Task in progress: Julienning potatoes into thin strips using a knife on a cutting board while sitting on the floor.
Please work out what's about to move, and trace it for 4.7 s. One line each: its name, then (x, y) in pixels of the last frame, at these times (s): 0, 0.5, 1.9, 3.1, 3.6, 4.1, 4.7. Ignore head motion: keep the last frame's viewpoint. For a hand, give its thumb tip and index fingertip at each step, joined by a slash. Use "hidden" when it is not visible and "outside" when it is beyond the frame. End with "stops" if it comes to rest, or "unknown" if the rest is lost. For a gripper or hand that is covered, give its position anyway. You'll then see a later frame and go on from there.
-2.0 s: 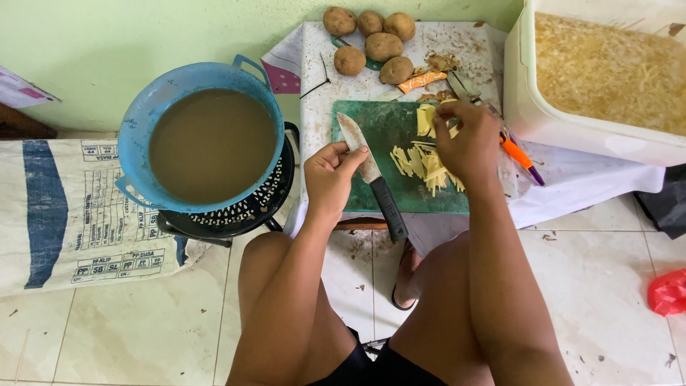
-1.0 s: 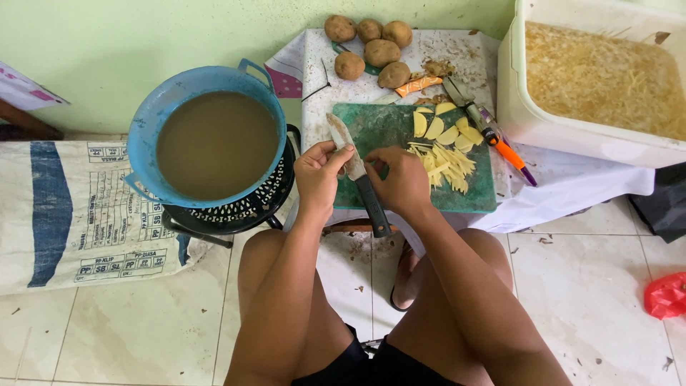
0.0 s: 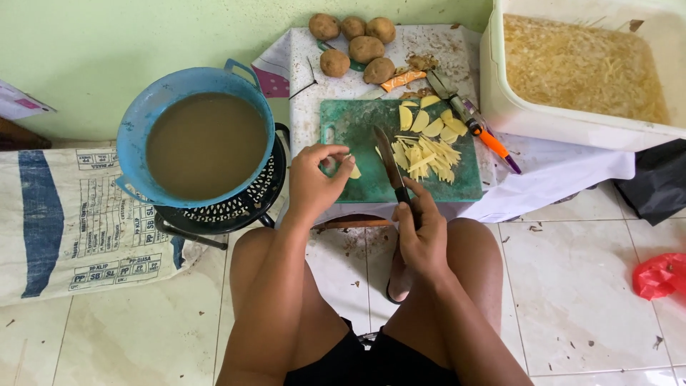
black-handled kitchen knife: (396, 180) (370, 187) (365, 175) (373, 181) (366, 180) stops
left hand: (351, 158)/(350, 153) (355, 174)/(356, 175) stops
right hand: (407, 205)/(406, 180) (382, 214)/(373, 186) (376, 203)/(368, 177) (382, 209)/(376, 181) (377, 211)/(372, 181) stops

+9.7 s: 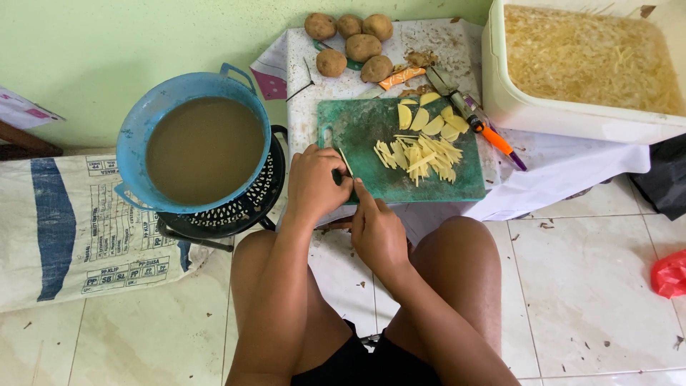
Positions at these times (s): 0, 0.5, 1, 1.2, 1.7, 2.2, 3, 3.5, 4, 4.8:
black-handled kitchen knife: (353, 178) (354, 181) (371, 183) (373, 184) (368, 184) (367, 184) (365, 182) (366, 181) (373, 179) (365, 183)
right hand: (365, 207)/(357, 180) (365, 211)/(358, 184) (380, 211)/(374, 183) (384, 210)/(376, 182) (379, 212)/(371, 184) (377, 212)/(371, 183) (374, 212)/(367, 184) (374, 210)/(367, 182) (381, 207)/(376, 179) (375, 211)/(369, 183)

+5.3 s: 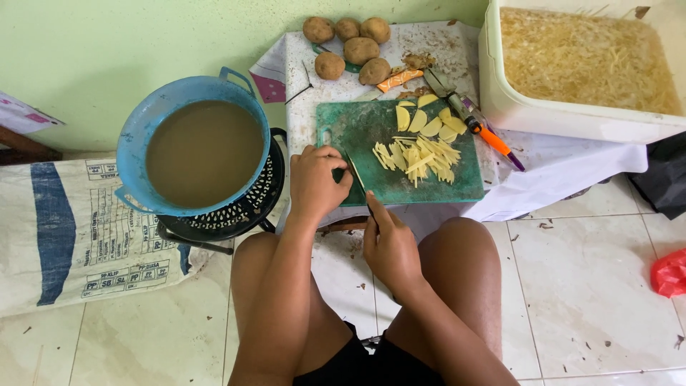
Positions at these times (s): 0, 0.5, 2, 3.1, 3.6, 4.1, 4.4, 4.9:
black-handled kitchen knife: (363, 188) (363, 188) (395, 180) (391, 192) (388, 181) (380, 177) (374, 179) (365, 171)
left hand: (346, 172)/(348, 170) (346, 173)/(348, 169) (366, 158)/(367, 147) (402, 174)/(403, 158) (379, 162)/(378, 124) (376, 161)/(372, 162) (368, 158)/(367, 162) (357, 150)/(356, 154)
right hand: (374, 221)/(367, 193) (375, 217)/(367, 191) (404, 208)/(398, 184) (396, 210)/(396, 187) (399, 204)/(398, 181) (399, 200)/(386, 185) (395, 201)/(386, 189) (409, 124)/(419, 107)

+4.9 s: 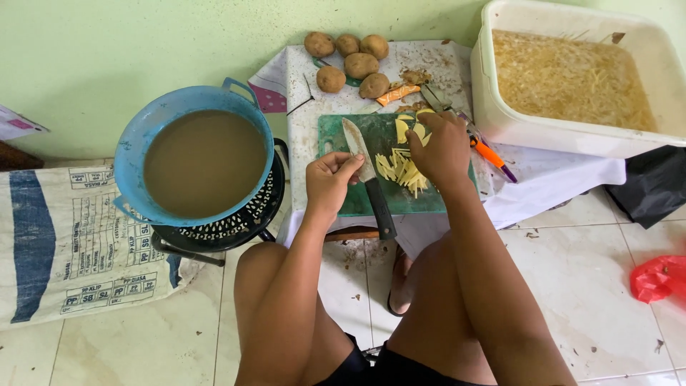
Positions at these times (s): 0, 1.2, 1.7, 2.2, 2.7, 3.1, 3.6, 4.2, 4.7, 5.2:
black-handled kitchen knife: (369, 178) (365, 178) (361, 177) (361, 176) (362, 176) (346, 169) (336, 166) (355, 165) (391, 186) (369, 191)
half-round potato slice: (401, 131) (401, 127) (403, 125) (404, 125) (405, 122) (383, 133) (354, 174) (352, 179) (359, 177) hidden
left hand: (361, 158)/(360, 161) (357, 157)/(356, 162) (350, 156)/(350, 162) (352, 157)/(351, 163) (352, 156)/(351, 162) (335, 149)/(333, 155) (323, 146)/(322, 152) (342, 148)/(342, 151) (352, 174)/(354, 166) (350, 182)/(356, 182)
right hand: (410, 134)/(420, 118) (402, 135)/(408, 116) (406, 130)/(405, 119) (416, 124)/(409, 113) (413, 129)/(410, 117) (393, 132)/(382, 130) (363, 174)/(348, 168) (376, 173)/(359, 165) (402, 209)/(398, 189) (378, 212)/(373, 191)

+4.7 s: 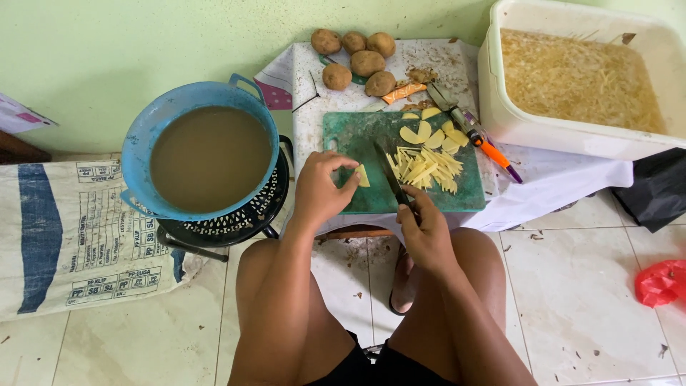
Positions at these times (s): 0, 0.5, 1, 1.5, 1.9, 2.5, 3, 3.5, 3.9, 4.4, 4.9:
black-handled kitchen knife: (394, 186) (373, 191) (368, 184) (368, 184) (368, 185) (372, 190) (378, 187) (368, 187) stops
left hand: (356, 173)/(358, 164) (353, 181)/(359, 181) stops
right hand: (406, 209)/(401, 189) (381, 211)/(377, 191) (382, 218)/(374, 188) (379, 221)/(370, 190) (379, 222)/(371, 192) (382, 229)/(374, 198) (387, 223)/(380, 191) (379, 223)/(372, 191) stops

